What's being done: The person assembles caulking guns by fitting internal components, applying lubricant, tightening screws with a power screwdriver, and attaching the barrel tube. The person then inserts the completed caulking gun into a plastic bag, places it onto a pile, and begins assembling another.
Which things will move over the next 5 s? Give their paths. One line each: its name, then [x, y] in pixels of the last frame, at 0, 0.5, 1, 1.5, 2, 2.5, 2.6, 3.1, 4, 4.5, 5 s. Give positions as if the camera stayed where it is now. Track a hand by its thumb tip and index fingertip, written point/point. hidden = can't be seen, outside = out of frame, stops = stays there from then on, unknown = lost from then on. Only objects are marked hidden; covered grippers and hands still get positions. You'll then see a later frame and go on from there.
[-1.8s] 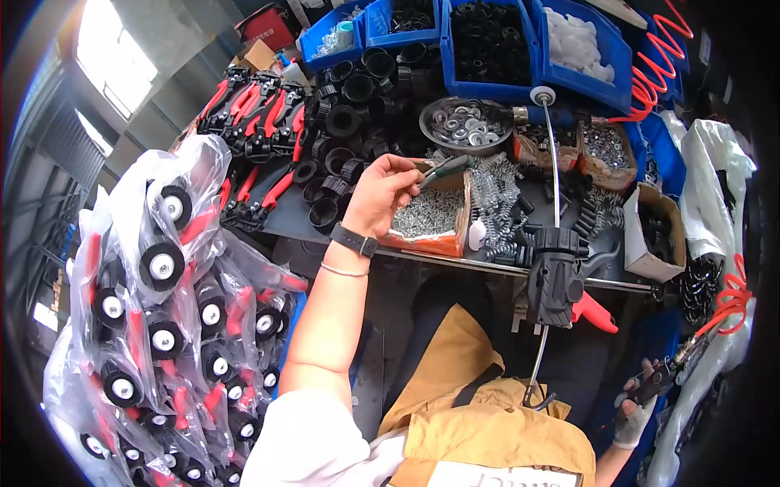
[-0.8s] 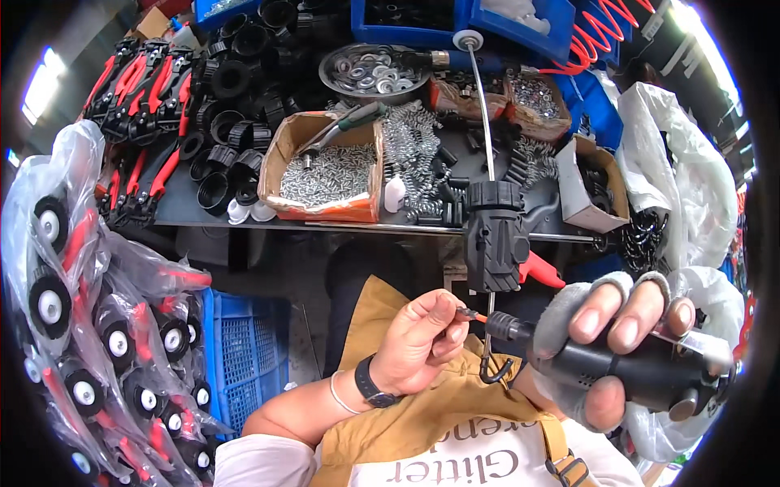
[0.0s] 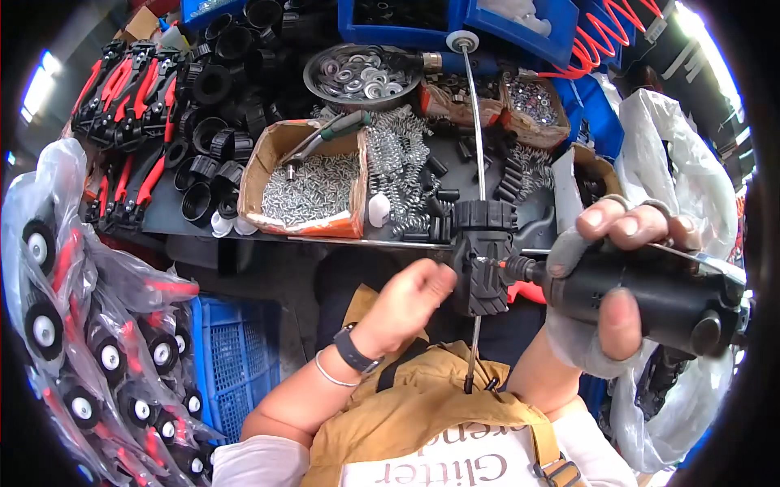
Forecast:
black pneumatic screwdriver: [634, 296] [593, 251] [624, 379] [613, 410] [654, 322] [622, 227] [620, 226] [634, 395] [637, 383] [608, 353] [607, 310]
black and red caulking gun: [485, 258] [480, 255] [487, 258] [487, 258] [487, 258] [491, 254] [489, 252] [493, 257] [493, 257] [480, 253] [438, 249]
small screw: hidden hidden hidden [471, 334] [541, 273] hidden hidden hidden hidden hidden hidden
small screw: hidden hidden hidden hidden hidden hidden hidden [488, 339] [520, 341] hidden hidden
left hand: [445, 280]/[445, 285] [483, 285]/[475, 277] [433, 303]/[451, 299] [456, 321]/[470, 331] [350, 275]/[359, 264] [445, 262]/[452, 266] [449, 265]/[454, 266] [473, 316]/[481, 327] [390, 252]/[414, 275] [474, 255]/[444, 287] [317, 172]/[301, 178]
right hand: [618, 330]/[685, 214] [550, 249]/[595, 168] [617, 423]/[690, 320] [572, 461]/[671, 366] [643, 353]/[701, 268] [591, 223]/[618, 166] [598, 219]/[624, 163] [621, 435]/[686, 357] [620, 425]/[686, 333] [563, 374]/[616, 292] [587, 304]/[601, 298]

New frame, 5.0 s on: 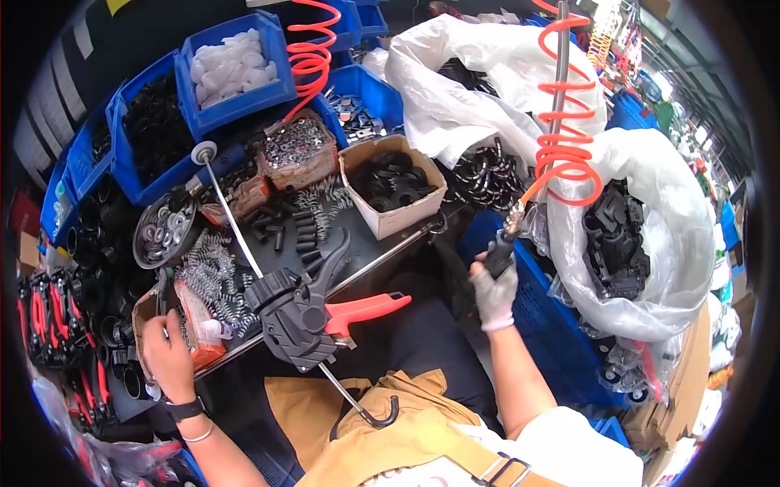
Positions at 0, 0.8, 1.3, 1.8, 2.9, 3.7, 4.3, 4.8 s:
black pneumatic screwdriver: [498, 256] hidden hidden hidden hidden [482, 224] stops
black and red caulking gun: [296, 319] [278, 275] [389, 319] [488, 349] [551, 310] [223, 319] [183, 267] [165, 289]
black barrel tube: hidden hidden hidden outside [564, 402] [371, 382] [341, 361] [322, 353]
left hand: [173, 322]/[170, 330] [272, 311]/[256, 283] [412, 330]/[394, 286] [483, 378]/[520, 331] [570, 416]/[586, 363] [199, 357]/[224, 277] [161, 317]/[168, 257] [149, 341]/[146, 280]
right hand: [474, 265]/[487, 248] [585, 410]/[592, 403] outside [602, 486]/[620, 481] [543, 418]/[572, 374] [466, 407]/[411, 398] [419, 268]/[417, 265] [427, 298]/[429, 283]

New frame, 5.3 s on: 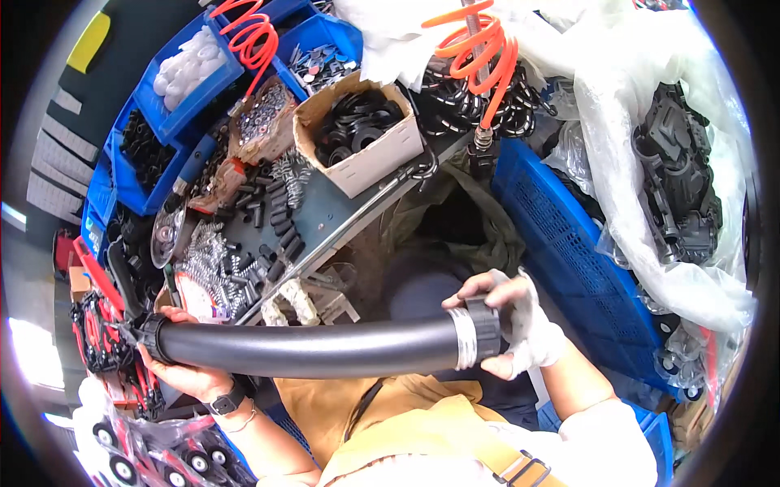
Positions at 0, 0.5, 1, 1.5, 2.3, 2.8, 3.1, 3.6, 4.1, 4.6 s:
black and red caulking gun: [140, 331] [154, 343] [155, 329] [138, 328] [324, 358] [320, 343] [302, 309] [674, 43] [699, 112] [699, 106]
black barrel tube: [311, 349] [318, 360] [318, 360] [298, 331] [260, 399] [232, 450] [246, 440] [555, 223] [574, 243] [568, 248]
black ribbed end cap: [484, 331] [475, 366] [480, 373] [457, 315] hidden hidden [223, 468] [446, 315] [466, 296] [472, 310]
clear plastic bag: hidden hidden hidden hidden hidden hidden hidden hidden [376, 25] [394, 17]
left hand: [140, 345]/[160, 307] [153, 352]/[170, 323] [152, 336]/[176, 312] [135, 334]/[152, 306] [294, 431]/[291, 338] [320, 400]/[304, 317] [312, 359]/[273, 268] [372, 58]/[369, 48] [363, 16]/[367, 20] [384, 40]/[381, 21]
right hand: [480, 377]/[490, 304] [481, 393]/[488, 394] [482, 388]/[486, 414] [442, 389]/[453, 312] [381, 410]/[346, 380] [419, 112]/[384, 152] [405, 220]/[395, 149] [465, 291]/[512, 231] [484, 292]/[527, 236] [484, 307]/[518, 251]

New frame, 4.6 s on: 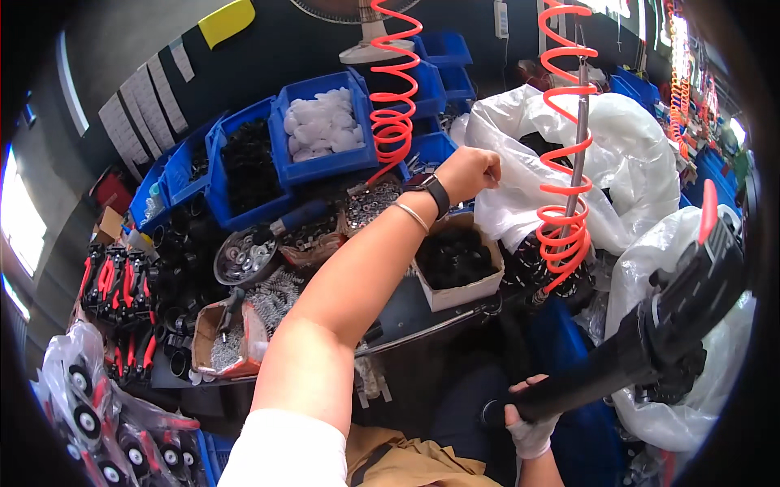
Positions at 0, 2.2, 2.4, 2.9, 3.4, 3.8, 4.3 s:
black and red caulking gun: [695, 292] [545, 100] [309, 111] [25, 288] hidden hidden hidden
black barrel tube: [573, 384] [557, 260] [424, 227] [184, 273] [119, 358] hidden hidden
black ribbed end cap: [494, 414] hidden hidden hidden outside hidden hidden
clear plastic bag: [509, 177] [546, 269] [418, 223] [192, 273] [107, 346] hidden hidden
left hand: [496, 193]/[499, 175] [425, 480]/[429, 477] [329, 379]/[331, 404] [154, 436]/[141, 446] outside unknown
right hand: [503, 414]/[538, 380] [595, 426]/[560, 402] [578, 385]/[548, 369] [382, 474]/[318, 423] outside/[140, 483] unknown

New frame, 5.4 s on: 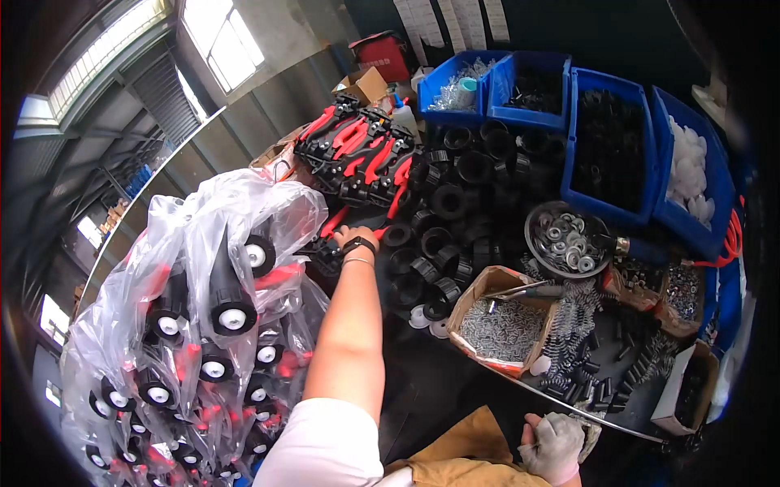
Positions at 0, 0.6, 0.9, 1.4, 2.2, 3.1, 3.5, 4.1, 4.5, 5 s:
black and red caulking gun handle: [353, 235] [416, 261] [473, 295] [568, 404] [578, 425] [597, 423] [593, 416] [605, 437] [598, 438] outside
small black plastic sleeve: hidden hidden hidden [602, 411] [589, 410] [598, 412] [586, 410] [615, 429] hidden hidden
metal release plate: hidden hidden hidden hidden hidden hidden hidden [613, 465] [598, 479] outside
left hand: [369, 237]/[360, 232] [374, 277]/[402, 278] [477, 369]/[446, 343] [566, 419]/[575, 374] [576, 416]/[591, 397] [593, 415]/[611, 398] [587, 419]/[608, 398] [608, 427]/[621, 410] outside/[609, 428] outside/[600, 470]
right hand: [528, 436]/[532, 416] [518, 438]/[529, 433] [608, 396]/[613, 390] [603, 414]/[613, 392] [660, 373]/[663, 367] [711, 307]/[710, 310] [707, 288]/[709, 301] [622, 472]/[615, 465] [607, 479]/[602, 474] outside

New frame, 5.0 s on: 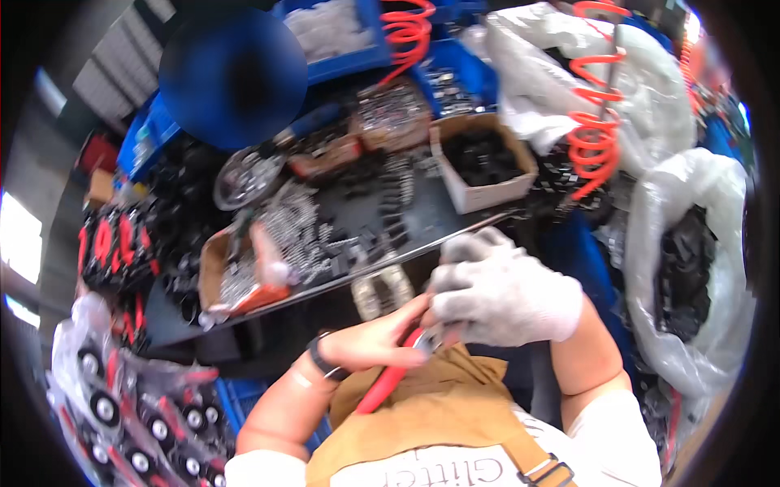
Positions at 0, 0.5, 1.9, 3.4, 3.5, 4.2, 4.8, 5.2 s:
black and red caulking gun handle: [412, 341] [447, 336] [378, 251] [244, 170] [259, 159] [291, 142] [310, 166] [277, 315]
metal release plate: [427, 342] [463, 330] [382, 237] [284, 225] [299, 219] [401, 234] [375, 261] [336, 355]
steel push rod: hidden hidden [496, 298] [335, 327] [346, 328] [410, 383] [394, 378] [300, 231]
small metal bushing: hidden hidden hidden [333, 152] [323, 135] [351, 94] [368, 156] hidden
left hand: [428, 350]/[447, 294] [457, 341]/[471, 310] [380, 257]/[369, 217] [282, 230]/[240, 161] [295, 220]/[255, 142] [372, 231]/[301, 184] [354, 249]/[292, 210] [304, 440]/[323, 459]
right hand: [453, 330]/[440, 310] [490, 327]/[491, 303] [587, 377]/[593, 367] [359, 155]/[320, 119] [376, 157]/[320, 107] [395, 133]/[385, 74] [332, 254]/outside [360, 343]/[343, 318]

